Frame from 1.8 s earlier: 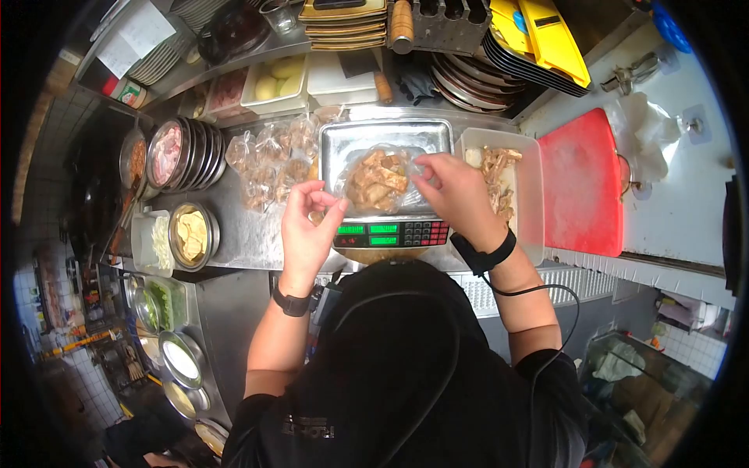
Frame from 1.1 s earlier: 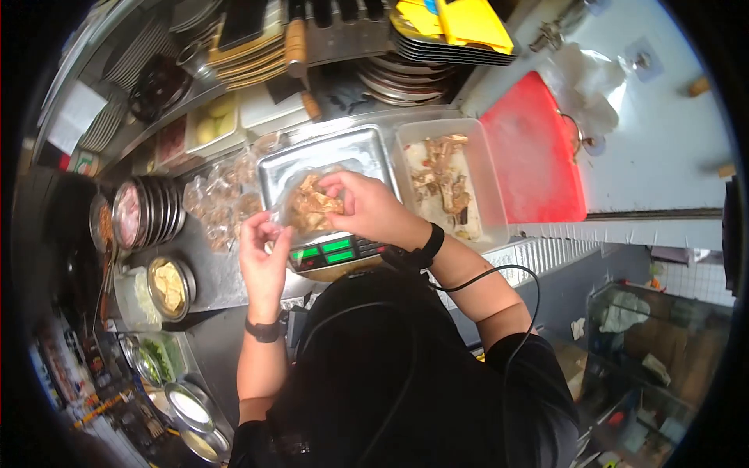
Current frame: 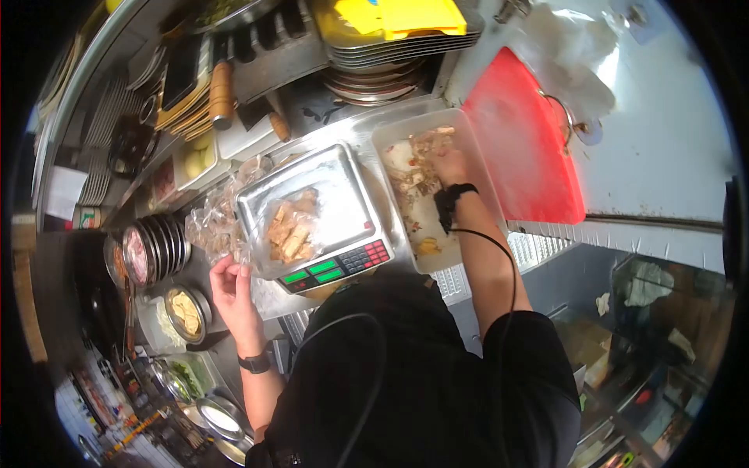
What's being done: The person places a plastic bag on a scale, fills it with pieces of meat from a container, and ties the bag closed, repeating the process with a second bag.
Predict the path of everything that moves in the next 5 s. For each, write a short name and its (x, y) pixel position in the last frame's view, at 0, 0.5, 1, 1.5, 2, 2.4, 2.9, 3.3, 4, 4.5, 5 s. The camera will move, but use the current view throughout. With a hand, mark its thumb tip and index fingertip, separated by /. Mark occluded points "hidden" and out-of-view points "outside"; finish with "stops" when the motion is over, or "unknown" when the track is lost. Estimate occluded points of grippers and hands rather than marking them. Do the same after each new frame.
clear plastic bag of meat: (291, 228) (278, 239) (273, 244) (275, 244) (258, 250) (243, 265) (274, 251) (276, 250) (277, 249) (284, 244) (294, 235)
long brown piece of meat: (440, 149) (285, 241) (277, 239) (277, 239) hidden hidden hidden hidden hidden hidden hidden
left hand: (243, 268)/(232, 257) (239, 274)/(228, 263) (240, 281)/(228, 271) (250, 273)/(231, 260) (218, 257)/(210, 239) (218, 266)/(197, 233) (259, 269)/(239, 240) (266, 273)/(236, 245) (268, 273)/(234, 246) (243, 268)/(228, 241) (240, 267)/(231, 246)
right hand: (432, 154)/(439, 157) (303, 249)/(294, 237) (310, 212)/(310, 196) (306, 240)/(304, 212) (305, 209)/(297, 191) (286, 229)/(269, 181) (312, 250)/(300, 214) (317, 252)/(315, 212) (325, 252)/(326, 212) (331, 269)/(327, 231) (455, 200)/(455, 183)

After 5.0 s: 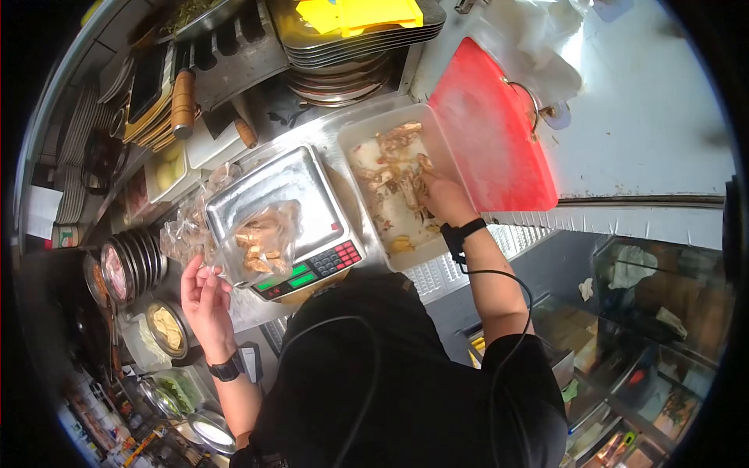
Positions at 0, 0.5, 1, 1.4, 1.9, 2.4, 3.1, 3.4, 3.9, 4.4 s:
clear plastic bag of meat: (262, 241) (262, 242) (262, 243) (251, 250) (236, 263) (227, 270) (238, 265) (235, 270) (243, 264) (258, 257)
small piece of meat: hidden hidden (422, 136) (265, 251) (226, 270) hidden hidden hidden hidden hidden
left hand: (211, 277)/(200, 256) (210, 275)/(198, 256) (213, 272)/(199, 254) (213, 280)/(195, 260) (242, 293)/(211, 267) (219, 286)/(202, 267) (232, 290)/(210, 258) (253, 291)/(229, 252) (250, 292)/(242, 253) (256, 279)/(241, 247)
right hand: (424, 195)/(424, 178) (392, 154)/(384, 142) (418, 140)/(423, 130) (282, 257)/(280, 244) (238, 277)/(238, 271) (235, 280)/(226, 260) (284, 268)/(260, 245) (278, 290)/(238, 238) (277, 282)/(244, 246) (278, 243)/(267, 220)

